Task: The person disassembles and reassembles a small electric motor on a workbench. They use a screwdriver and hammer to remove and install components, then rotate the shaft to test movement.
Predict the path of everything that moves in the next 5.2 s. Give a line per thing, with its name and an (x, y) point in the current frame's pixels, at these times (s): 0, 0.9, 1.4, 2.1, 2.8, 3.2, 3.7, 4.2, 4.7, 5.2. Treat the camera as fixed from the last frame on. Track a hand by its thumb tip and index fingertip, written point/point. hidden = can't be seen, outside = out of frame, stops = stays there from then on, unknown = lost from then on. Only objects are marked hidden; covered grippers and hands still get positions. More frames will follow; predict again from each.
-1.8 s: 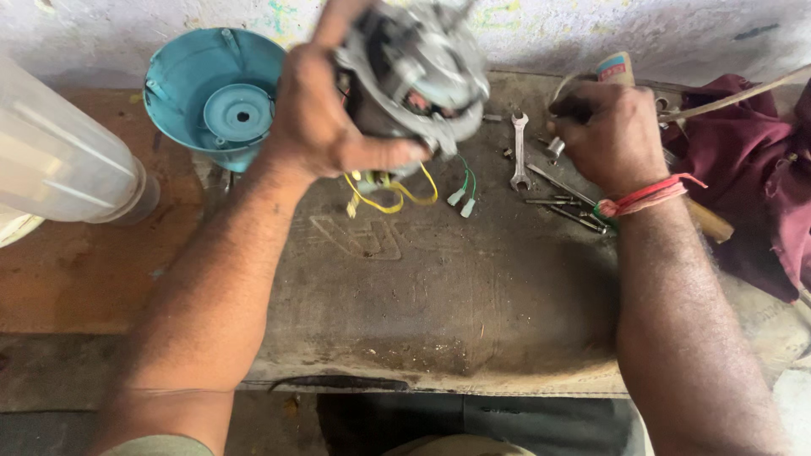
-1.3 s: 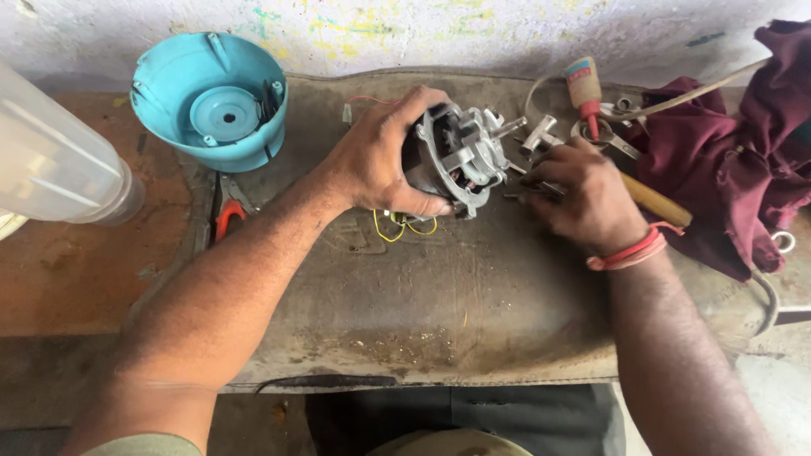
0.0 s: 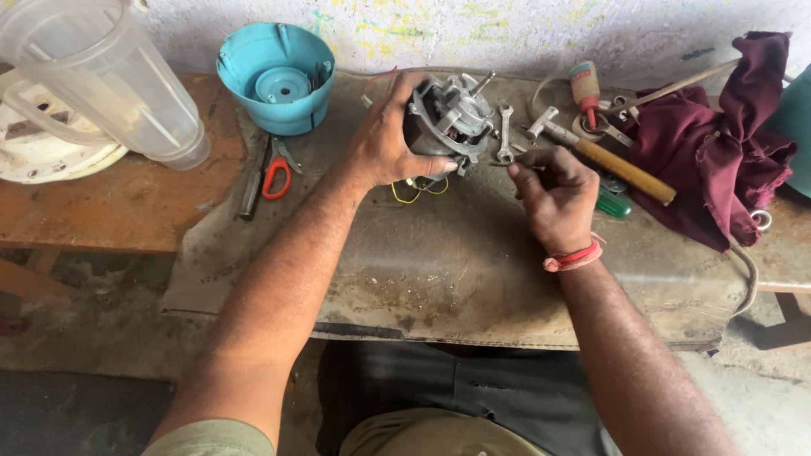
green-handled screwdriver: (598, 195) (598, 195) (598, 195) (598, 195) (598, 195) (598, 195) (598, 195) (598, 195) (580, 178) (578, 131)
long metal bolt: (509, 165) (475, 205) (486, 199) (486, 135) hidden hidden hidden hidden hidden hidden
right hand: (514, 166)/(520, 166) (470, 170)/(478, 177) (486, 164)/(491, 156) (496, 116)/(519, 124) (474, 141)/(480, 135) (463, 132)/(488, 138) (468, 131)/(487, 142) (561, 166)/(579, 154) (593, 185)/(612, 172) (577, 115)/(611, 75)

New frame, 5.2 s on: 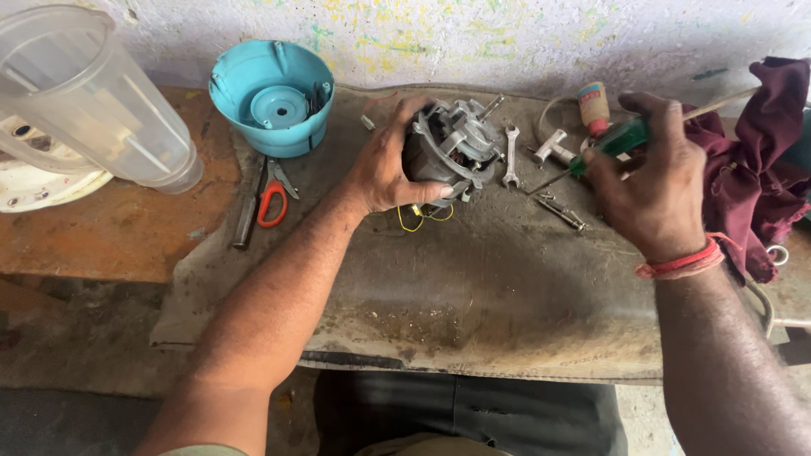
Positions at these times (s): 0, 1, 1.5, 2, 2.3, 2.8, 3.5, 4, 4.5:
green-handled screwdriver: (588, 158) (583, 90) (570, 83) (572, 74) (573, 70) (571, 71) (580, 68) (575, 76) (578, 78)
right hand: (588, 146)/(626, 106) (617, 107)/(679, 38) (597, 96)/(660, 22) (594, 49)/outside (581, 53)/outside (595, 54)/(614, 2) (594, 56)/outside (578, 58)/(609, 0) (598, 55)/(609, 13)

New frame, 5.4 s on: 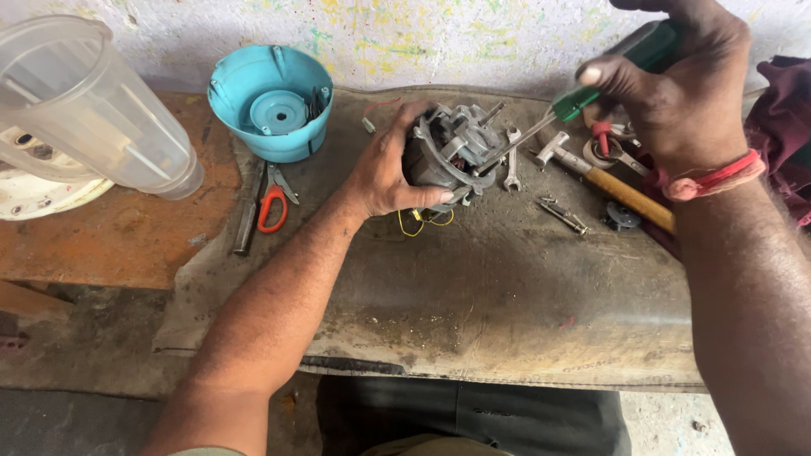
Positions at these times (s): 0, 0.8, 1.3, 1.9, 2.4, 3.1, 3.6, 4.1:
small grey electric motor: (451, 149) (450, 150) (451, 150) (451, 150) (453, 149) (452, 151) (457, 163) (472, 173)
green-handled screwdriver: (577, 96) (576, 97) (575, 97) (576, 101) (576, 96) (574, 95) (615, 146) (569, 180)
left hand: (445, 200)/(431, 106) (446, 200)/(431, 105) (447, 201)/(432, 105) (447, 199)/(432, 106) (447, 199)/(434, 105) (448, 202)/(433, 106) (453, 210)/(439, 122) (441, 220)/(481, 164)
right hand: (586, 68)/(611, 4) (590, 64)/(608, 7) (583, 62)/(609, 9) (587, 74)/(610, 16) (578, 68)/outside (600, 78)/outside (614, 159)/(641, 140) (565, 217)/(579, 213)

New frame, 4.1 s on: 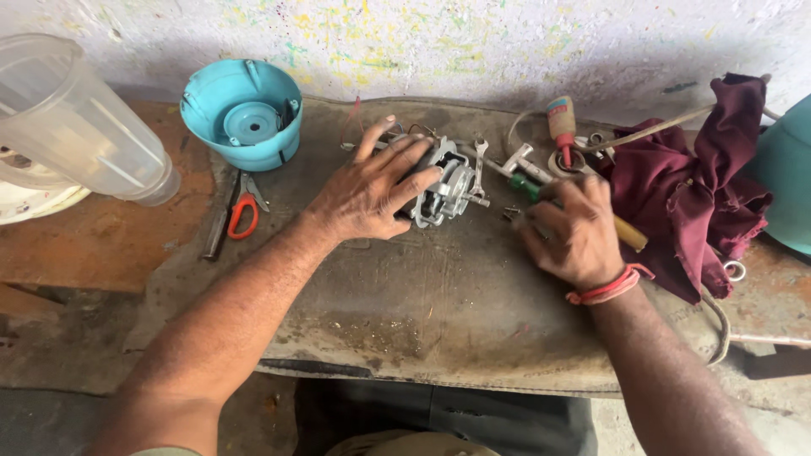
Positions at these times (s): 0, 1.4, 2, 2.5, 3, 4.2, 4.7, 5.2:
green-handled screwdriver: (530, 187) (511, 188) stops
long metal bolt: (513, 217) (588, 178) (513, 179) (446, 180) (445, 181) (452, 172) (450, 163) (446, 150)
left hand: (408, 225)/(438, 172) (448, 220)/(440, 164) (447, 219)/(430, 171) (441, 219)/(425, 171) (442, 219)/(428, 169) (443, 218)/(430, 170) (447, 217)/(426, 144) (393, 197)/(425, 130)
right hand: (522, 222)/(534, 219) (604, 189)/(604, 186) (557, 187)/(548, 177) (473, 179)/(478, 168) (467, 179)/(470, 172) (465, 163)/(482, 157) (462, 167)/(483, 166) (463, 168)/(465, 157)

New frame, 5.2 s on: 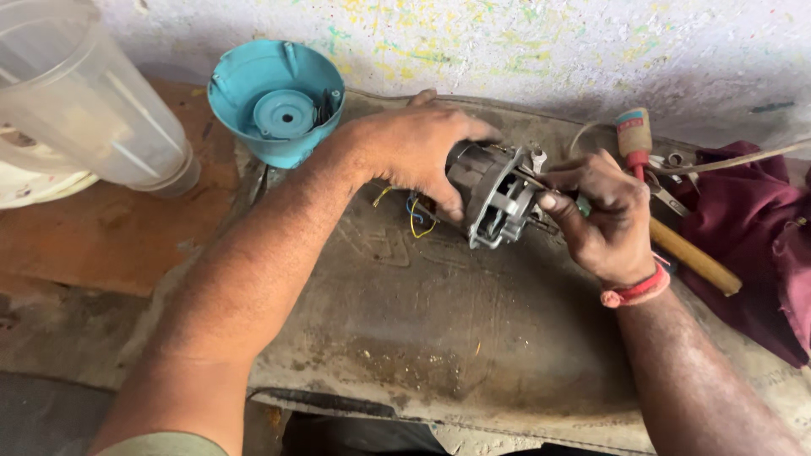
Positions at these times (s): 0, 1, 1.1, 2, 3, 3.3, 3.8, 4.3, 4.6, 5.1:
small grey electric motor: (489, 190) (512, 195) (514, 196) (511, 191) (510, 175) (510, 177) (506, 173) (514, 162) (516, 164) (522, 166)
green-handled screwdriver: (582, 204) (582, 204) (582, 204) hidden (581, 207) (588, 212) (672, 121) (675, 129) (668, 128) (666, 126)
long metal bolt: (533, 179) (548, 189) (551, 187) hidden hidden hidden hidden hidden hidden hidden
left hand: (445, 221)/(487, 142) (483, 238)/(506, 142) (483, 238)/(509, 144) (485, 245)/(503, 142) (494, 217)/(500, 120) (493, 214)/(501, 123) (491, 195)/(489, 124) (535, 213)/(510, 106) (527, 207)/(504, 99) (521, 193)/(512, 108)
right hand: (539, 196)/(543, 183) (558, 207)/(570, 196) (560, 197)/(574, 186) (555, 198)/(566, 180) (581, 216)/(603, 190) (595, 221)/(606, 200) (709, 135)/(723, 110) (739, 103)/(757, 96) (729, 102)/(748, 102) (726, 99)/(746, 98)

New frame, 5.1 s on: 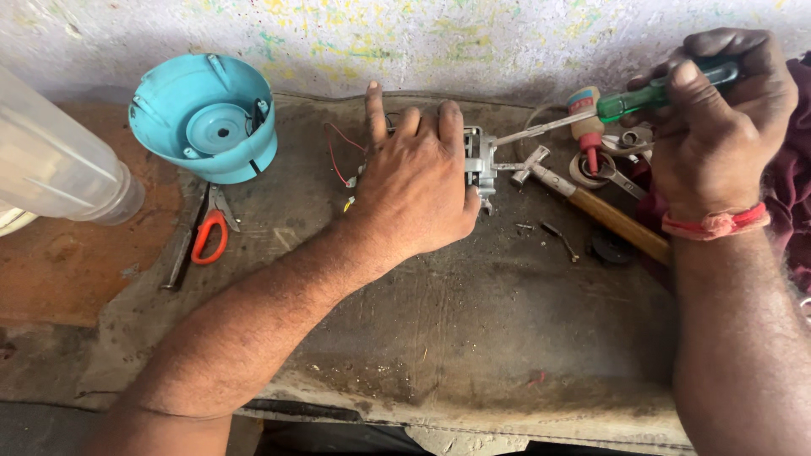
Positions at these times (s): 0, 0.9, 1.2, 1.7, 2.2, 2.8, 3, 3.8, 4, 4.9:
green-handled screwdriver: (617, 106) (604, 109) (603, 107) (601, 111) (592, 111) (589, 112) (587, 115) (589, 112) stops
left hand: (466, 193)/(443, 103) (473, 208)/(464, 119) (473, 209)/(464, 120) (473, 208)/(464, 119) (475, 209)/(465, 117) (477, 202)/(443, 101) (477, 199)/(443, 104) (480, 192)/(435, 121) (482, 193)/(437, 122) (481, 219)/(431, 113)
right hand: (679, 70)/(702, 67) (663, 95)/(693, 78) (662, 100)/(686, 82) (659, 110)/(688, 97) (658, 72)/(664, 80) (647, 82)/(653, 92) (640, 97)/(652, 72) (648, 86)/(653, 76) (652, 83)/(668, 68) (647, 77)/(656, 68)

